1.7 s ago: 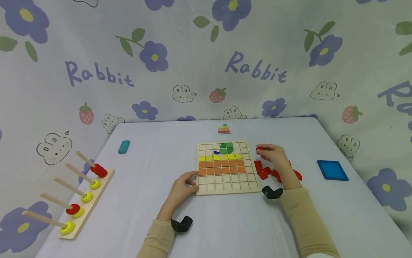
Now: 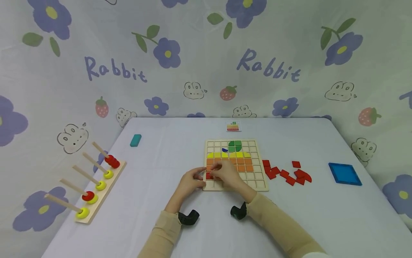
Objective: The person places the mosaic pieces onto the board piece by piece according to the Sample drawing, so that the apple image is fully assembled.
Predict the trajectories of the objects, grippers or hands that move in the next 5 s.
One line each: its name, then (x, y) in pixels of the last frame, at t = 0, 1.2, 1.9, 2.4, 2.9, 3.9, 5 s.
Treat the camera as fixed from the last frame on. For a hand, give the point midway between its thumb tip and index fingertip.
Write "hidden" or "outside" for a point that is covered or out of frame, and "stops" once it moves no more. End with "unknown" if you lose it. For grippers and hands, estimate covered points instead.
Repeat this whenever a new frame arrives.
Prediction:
red square tile: (296, 164) (296, 164) (290, 158) (249, 162) (225, 171) (216, 175) (216, 176)
right hand: (208, 173) (297, 160) (288, 157) (248, 160) (223, 170) (214, 176) (267, 158)

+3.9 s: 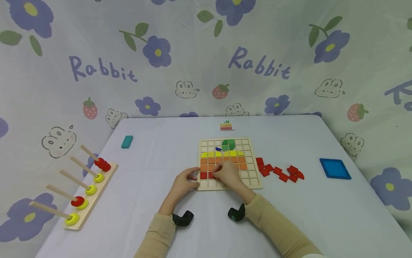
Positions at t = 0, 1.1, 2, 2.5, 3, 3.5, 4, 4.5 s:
red square tile: (259, 161) (259, 161) (261, 157) (244, 165) (225, 173) (219, 175) stops
right hand: (209, 175) (261, 156) (260, 157) (244, 163) (224, 171) (217, 175) (218, 176) (228, 167)

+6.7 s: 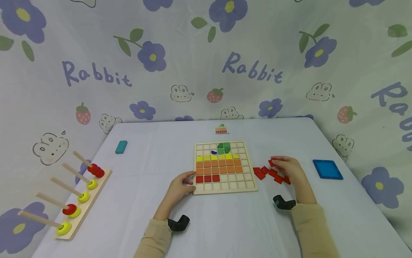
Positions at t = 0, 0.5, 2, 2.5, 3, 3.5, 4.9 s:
red square tile: (272, 163) (243, 168) (224, 177) stops
red square tile: (272, 173) (272, 173) (272, 173) (272, 173) (272, 172) (273, 169) (231, 177)
right hand: (270, 160) (240, 167) (226, 172) (263, 161) (272, 173) (273, 170) (231, 177)

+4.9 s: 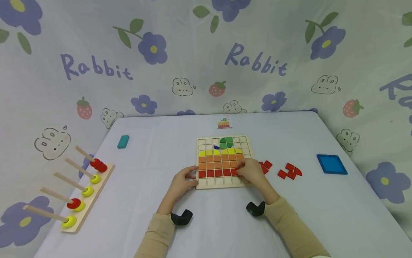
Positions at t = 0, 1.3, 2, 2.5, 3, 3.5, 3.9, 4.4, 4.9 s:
red square tile: (268, 165) (267, 164) (253, 161) (243, 171) stops
red quarter-circle tile: (260, 165) (260, 165) (260, 165) (260, 165) (260, 165) (260, 165) (260, 164) (248, 159) (216, 169)
right hand: (233, 172) (265, 165) (253, 161) (243, 170) (246, 167) (265, 160) (256, 167) (245, 159) (213, 170)

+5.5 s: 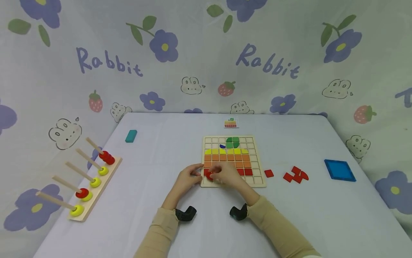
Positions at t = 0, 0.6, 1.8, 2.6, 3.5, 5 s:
red square tile: (296, 171) (296, 171) (296, 171) (296, 171) (296, 168) (217, 180)
right hand: (206, 176) (203, 181) (208, 174) (286, 162) (290, 168) (214, 178)

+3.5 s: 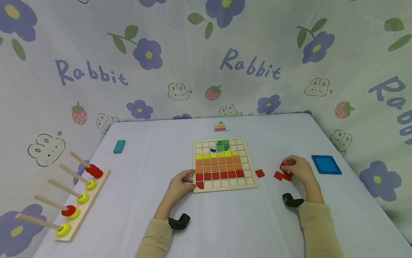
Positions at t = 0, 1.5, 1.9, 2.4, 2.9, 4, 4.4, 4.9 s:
red square tile: (285, 166) (208, 184) stops
red square tile: (260, 173) (260, 173) (260, 173) (260, 174) (260, 174) (256, 167) (220, 179) (217, 183)
right hand: (279, 166) (205, 182) (205, 183) (231, 171) (255, 170) (254, 170) (220, 179) (215, 185)

